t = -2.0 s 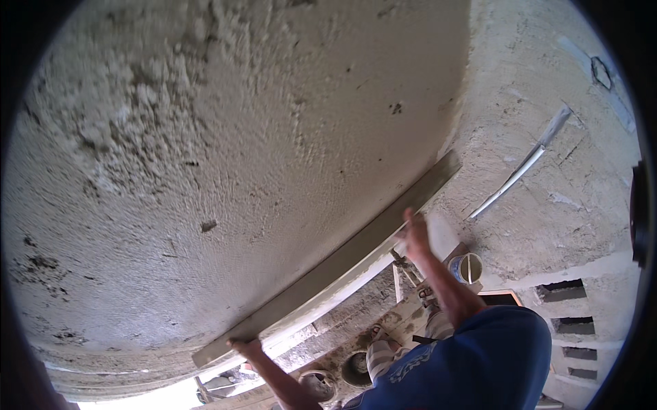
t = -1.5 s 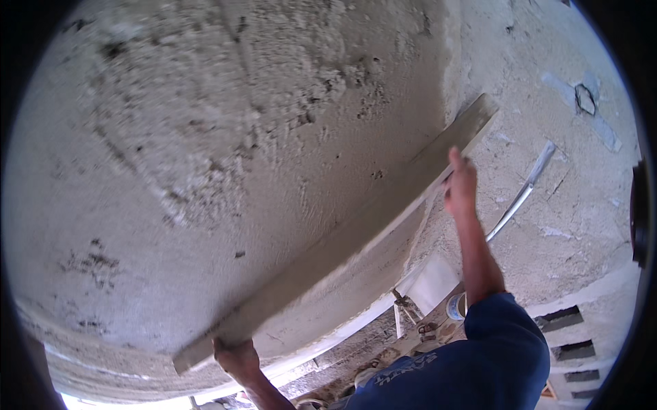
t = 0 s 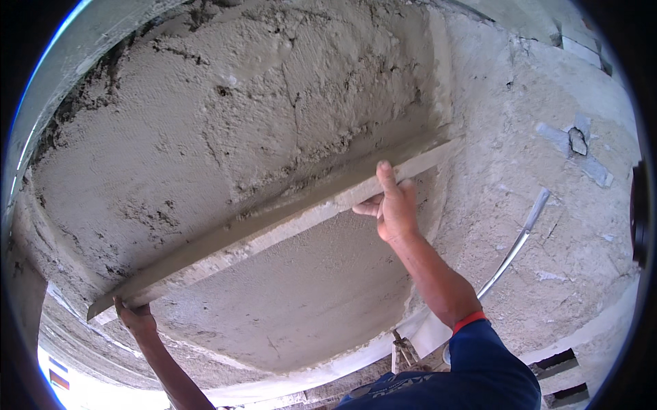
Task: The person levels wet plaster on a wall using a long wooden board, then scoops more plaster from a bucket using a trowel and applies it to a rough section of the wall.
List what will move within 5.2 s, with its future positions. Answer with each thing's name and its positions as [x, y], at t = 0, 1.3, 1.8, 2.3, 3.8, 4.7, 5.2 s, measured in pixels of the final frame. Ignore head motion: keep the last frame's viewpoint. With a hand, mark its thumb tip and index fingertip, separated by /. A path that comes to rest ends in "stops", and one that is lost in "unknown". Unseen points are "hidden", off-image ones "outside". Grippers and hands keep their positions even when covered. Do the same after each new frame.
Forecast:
long wooden screed board: [272, 220] [246, 66] [231, 116] [237, 37] [309, 305] outside outside
left hand: [113, 295]/[121, 283] [86, 168]/[95, 158] [59, 207]/[66, 198] [59, 151]/[64, 147] [195, 343]/[201, 335] unknown
right hand: [384, 162]/[373, 168] [449, 17]/[442, 27] [390, 60]/[377, 73] [440, 1]/[426, 11] [403, 268]/[397, 269] [355, 403]/outside outside

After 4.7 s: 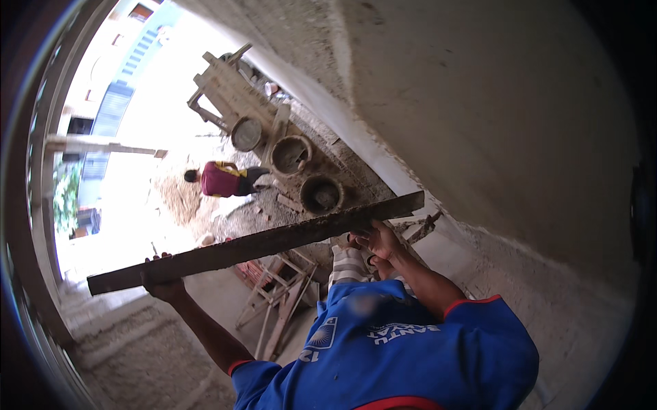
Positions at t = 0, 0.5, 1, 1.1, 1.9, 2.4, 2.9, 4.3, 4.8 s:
long wooden screed board: [262, 244] [237, 274] [243, 249] [247, 241] [243, 225] [269, 275] [278, 271] [239, 232] [224, 232]
pointed trowel with wooden handle: [301, 159] [301, 159] [301, 159] [301, 159] [306, 156] [309, 199] [295, 262] [310, 235] [336, 192]
left hand: [141, 275]/[147, 258] [182, 316]/[170, 303] [242, 253]/[225, 251] [246, 252]/[227, 250] [250, 240]/[227, 231] [289, 258]/[278, 258] [302, 256]/[297, 255] [214, 261]/[192, 261] [201, 279]/[175, 247]
right hand: [373, 219]/[359, 218] [323, 216]/[327, 216] [350, 195]/[354, 193] [333, 185]/[336, 180] [319, 160]/[315, 164] [337, 217]/[332, 219] [331, 294]/[320, 269] [325, 253]/[323, 239] [341, 206]/[343, 202]

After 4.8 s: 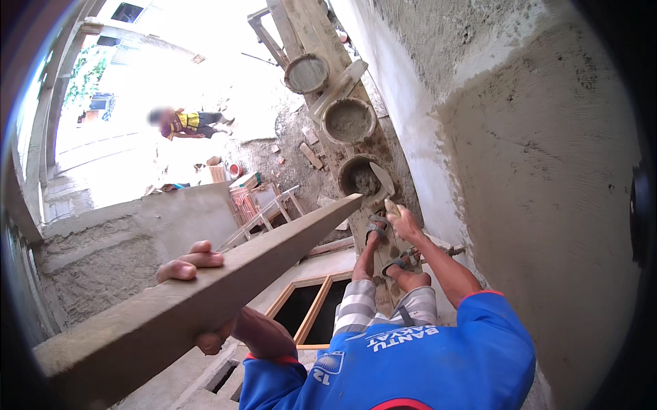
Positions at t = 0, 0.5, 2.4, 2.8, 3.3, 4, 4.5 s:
long wooden screed board: [257, 264] [218, 260] [251, 271] [282, 274] [369, 246] [429, 206] [443, 201]
pointed trowel with wooden handle: [387, 193] [386, 194] [358, 161] [346, 132] stops
left hand: [204, 345]/[160, 270] [192, 275]/[213, 221] [116, 360]/[122, 353] [105, 326]/[108, 299] [338, 198]/[269, 180] [413, 137]/[416, 146] [424, 143]/[425, 145]
right hand: [389, 215]/[392, 209] [404, 266]/[410, 228] [357, 165]/[358, 175] [378, 192]/[379, 199] [450, 301]/[440, 291] [450, 298]/[448, 290] [458, 262]/[456, 256]

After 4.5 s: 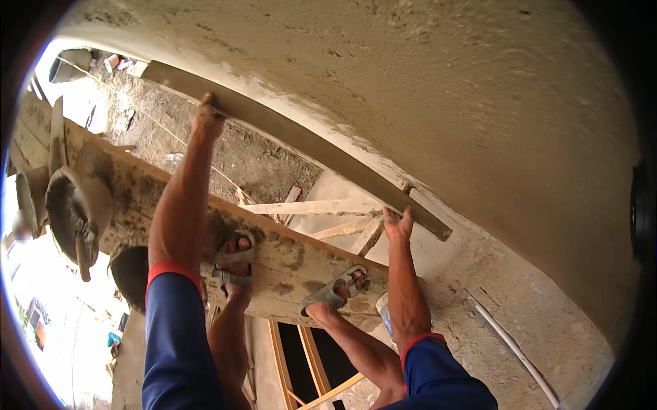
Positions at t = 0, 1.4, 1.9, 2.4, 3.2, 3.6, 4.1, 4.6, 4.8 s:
long wooden screed board: [313, 147] [356, 113] [584, 232] hidden hidden hidden hidden hidden hidden
left hand: [205, 92]/[213, 92] [124, 11]/[149, 15] unknown
right hand: [411, 207]/[401, 199] [494, 242]/[480, 225] [572, 303]/[559, 287] unknown

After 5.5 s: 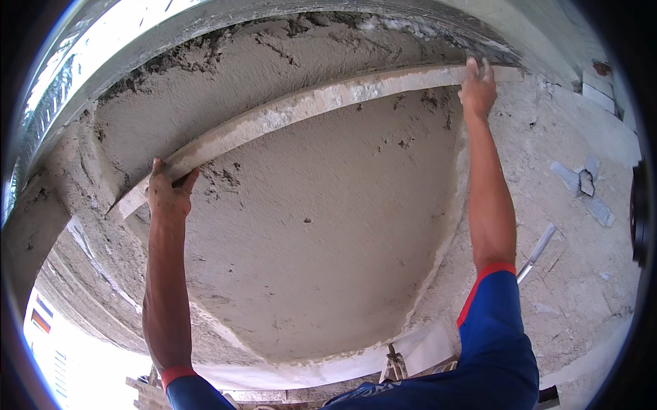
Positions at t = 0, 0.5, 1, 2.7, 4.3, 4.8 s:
long wooden screed board: [298, 108] [300, 173] [300, 48] [425, 129] [340, 290] [331, 148]
left hand: [155, 157]/[166, 158] [133, 217]/[142, 212] [115, 106]/[120, 111] [120, 172]/[127, 168] [223, 314]/[226, 310] [144, 186]/[150, 187]
right hand: [468, 63]/[494, 67] [431, 160]/[432, 132] [463, 62]/[469, 40] [457, 122]/[462, 99] [425, 263]/[434, 264] [474, 115]/[474, 124]

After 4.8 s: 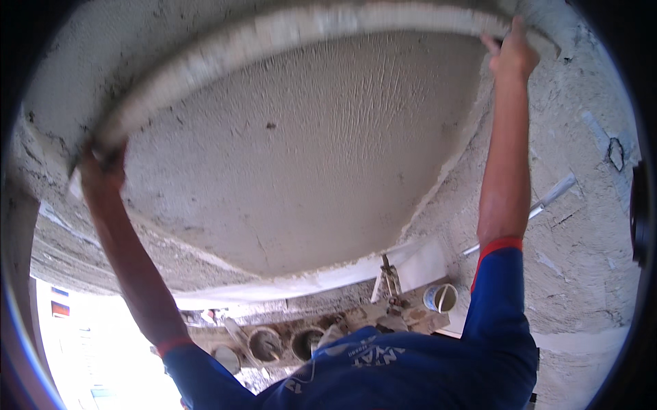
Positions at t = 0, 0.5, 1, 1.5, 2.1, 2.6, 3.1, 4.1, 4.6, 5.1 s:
long wooden screed board: [303, 28] [116, 99] [319, 197] [325, 270] [320, 388] outside outside [313, 403] outside outside
pointed trowel with wooden handle: [270, 348] [270, 348] [270, 348] [270, 348] [270, 348] [270, 348] [270, 348] [272, 347] [276, 353] [259, 388]
left hand: [89, 136]/[100, 133] [74, 118]/[85, 115] [187, 230]/[192, 225] [242, 300]/[244, 293] outside outside outside outside outside outside
right hand: [513, 19]/[509, 31] [503, 8]/[495, 7] [440, 169]/[447, 170] [425, 238]/[425, 234] [367, 302]/[363, 307] [324, 336]/[328, 343] [338, 320]/[340, 321] [278, 351]/[279, 348] [286, 341]/[283, 343] [310, 375]/[287, 373]

